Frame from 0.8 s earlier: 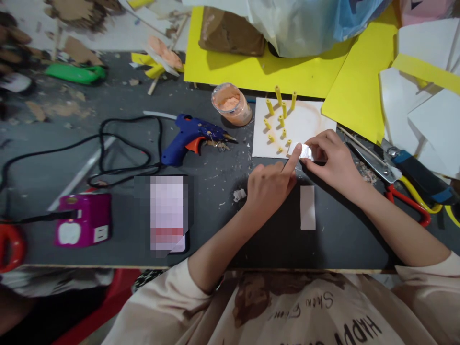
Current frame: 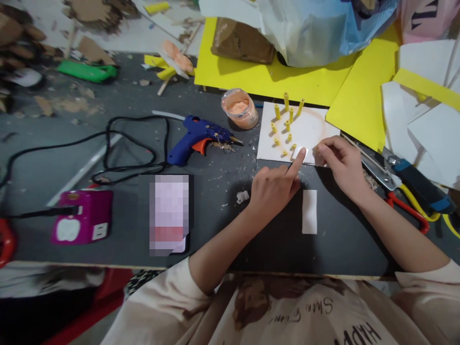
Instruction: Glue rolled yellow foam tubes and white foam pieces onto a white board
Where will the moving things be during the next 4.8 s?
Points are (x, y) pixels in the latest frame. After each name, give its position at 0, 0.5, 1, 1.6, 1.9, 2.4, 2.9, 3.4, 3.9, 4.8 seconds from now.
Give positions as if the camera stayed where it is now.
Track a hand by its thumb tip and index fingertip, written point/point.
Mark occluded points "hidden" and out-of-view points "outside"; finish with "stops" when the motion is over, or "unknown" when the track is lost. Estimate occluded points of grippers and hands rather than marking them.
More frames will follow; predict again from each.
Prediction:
white foam strip: (309, 212) (309, 212) (309, 212) (309, 212) (309, 212) (309, 212) (309, 212) (309, 212) (311, 212) (293, 202)
left hand: (291, 177)/(301, 150) (293, 178)/(301, 152) (292, 176)/(302, 151) (290, 178)/(300, 152) (290, 178)/(300, 152) (288, 178)/(301, 153) (289, 179)/(300, 153) (292, 177)/(302, 153) (310, 220)/(316, 201) (285, 222)/(299, 211)
right hand: (318, 146)/(318, 152) (312, 159)/(311, 145) (311, 158)/(312, 143) (304, 162)/(302, 149) (305, 162)/(303, 152) (317, 150)/(317, 153) (322, 146)/(320, 155) (317, 149)/(319, 144) (332, 142)/(331, 150) (402, 189)/(411, 165)

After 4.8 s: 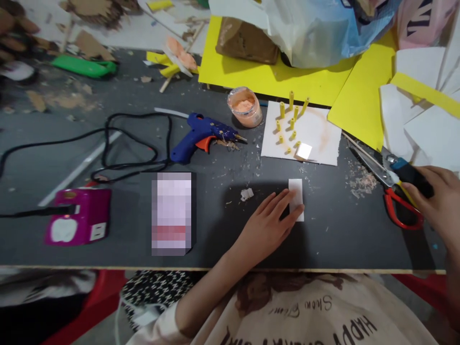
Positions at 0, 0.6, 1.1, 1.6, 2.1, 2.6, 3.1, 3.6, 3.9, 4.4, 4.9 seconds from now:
blue and black utility knife: (413, 175) (344, 187) (337, 185) (332, 181) (330, 181) (332, 184) (338, 184) (361, 185) (414, 173) (418, 178) (418, 178)
white foam strip: (296, 199) (301, 191) (301, 191) (302, 191) (301, 187) (301, 187) (301, 187) (301, 186) (301, 187) (308, 194) (310, 202)
left hand: (289, 219)/(302, 208) (293, 210)/(305, 202) (294, 211)/(305, 202) (297, 210)/(305, 202) (300, 205)/(306, 193) (299, 205)/(305, 192) (299, 206)/(305, 193) (299, 205)/(305, 193) (301, 206)/(308, 194) (305, 212)/(311, 202) (306, 214)/(311, 203)
right hand: (398, 186)/(406, 164) (343, 192)/(336, 184) (329, 186)/(328, 181) (326, 184)/(339, 189) (328, 184)/(337, 188) (330, 186)/(341, 189) (338, 189)/(349, 190) (361, 191)/(357, 183) (405, 178)/(412, 166) (324, 186)/(319, 175) (312, 183)/(312, 185)

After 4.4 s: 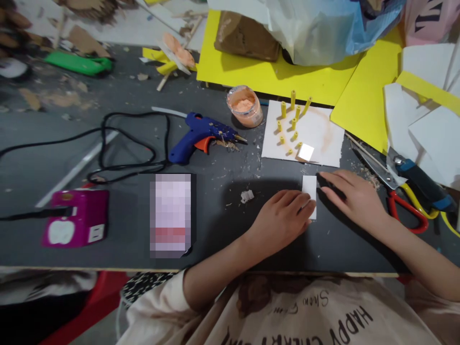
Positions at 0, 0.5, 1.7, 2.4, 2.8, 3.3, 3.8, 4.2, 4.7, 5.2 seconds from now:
blue hot glue gun: (201, 132) (201, 132) (200, 124) (258, 164) (260, 166) (263, 167) (263, 166) (261, 166) (274, 175) (271, 171)
white foam strip: (310, 196) (311, 204) (318, 204) stops
small white foam square: hidden (309, 187) (335, 170) (320, 169) (313, 171) (310, 173) (314, 170) (321, 164) (314, 167) (317, 166)
left hand: (306, 215)/(313, 204) (307, 216)/(313, 205) (208, 148)/(182, 121) (263, 169)/(252, 166) (265, 171)/(258, 169) (264, 172)/(259, 170) (262, 174)/(255, 170) (265, 171)/(258, 169) (275, 178)/(271, 177) (272, 176)/(266, 173)
right hand: (327, 188)/(321, 177) (314, 185)/(314, 188) (331, 179)/(333, 163) (319, 179)/(321, 159) (313, 180)/(313, 164) (311, 182)/(308, 166) (313, 180)/(313, 163) (318, 176)/(322, 158) (312, 178)/(314, 163) (314, 177)/(317, 160)

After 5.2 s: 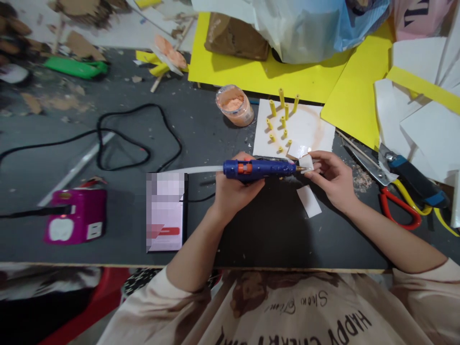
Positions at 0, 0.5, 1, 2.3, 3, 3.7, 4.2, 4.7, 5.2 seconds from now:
blue hot glue gun: (259, 169) (256, 166) (193, 136) (199, 131) stops
small white foam square: (306, 163) (312, 160) (314, 160) (297, 147) stops
left hand: (262, 174)/(256, 171) (258, 171)/(252, 169) (202, 155)/(181, 133) (264, 172)/(269, 158) stops
right hand: (304, 174)/(306, 157) (310, 171)/(315, 152) (311, 169)/(315, 152) (302, 150)/(299, 147) (299, 153)/(297, 148) (298, 153)/(297, 146) (303, 155)/(305, 141) (298, 153)/(299, 145) (297, 154)/(296, 145)

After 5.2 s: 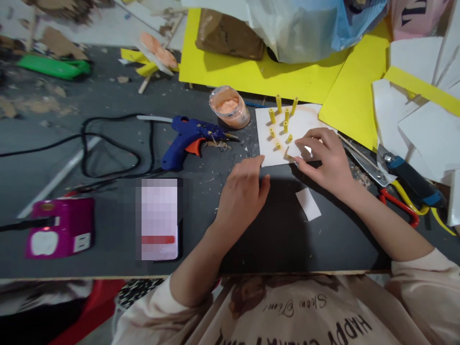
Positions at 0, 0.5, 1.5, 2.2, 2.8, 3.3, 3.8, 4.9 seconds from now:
left hand: (266, 176)/(267, 158) (266, 176)/(267, 158) (267, 176)/(268, 159) (266, 177)/(267, 159) (268, 177)/(268, 159) (267, 177)/(267, 160) (267, 178)/(268, 159) (274, 179)/(277, 171)
right hand: (296, 156)/(294, 147) (297, 158)/(292, 146) (297, 164)/(286, 160) (302, 164)/(294, 136) (292, 174)/(278, 150) (309, 154)/(302, 142) (301, 162)/(288, 155) (304, 164)/(305, 145)

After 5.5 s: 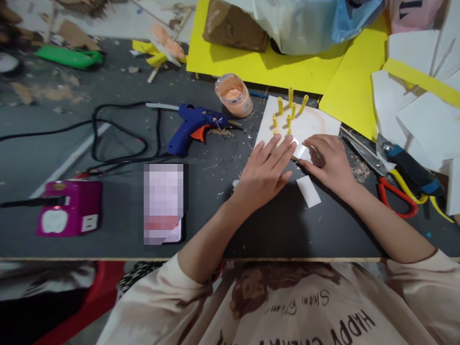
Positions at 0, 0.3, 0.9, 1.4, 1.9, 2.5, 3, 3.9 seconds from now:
right hand: (298, 161)/(302, 145) (298, 161)/(301, 146) (303, 159)/(301, 145) (305, 156)/(302, 138) (306, 155)/(300, 141) (305, 156)/(302, 139) (307, 155)/(301, 142) (400, 167)/(410, 157)

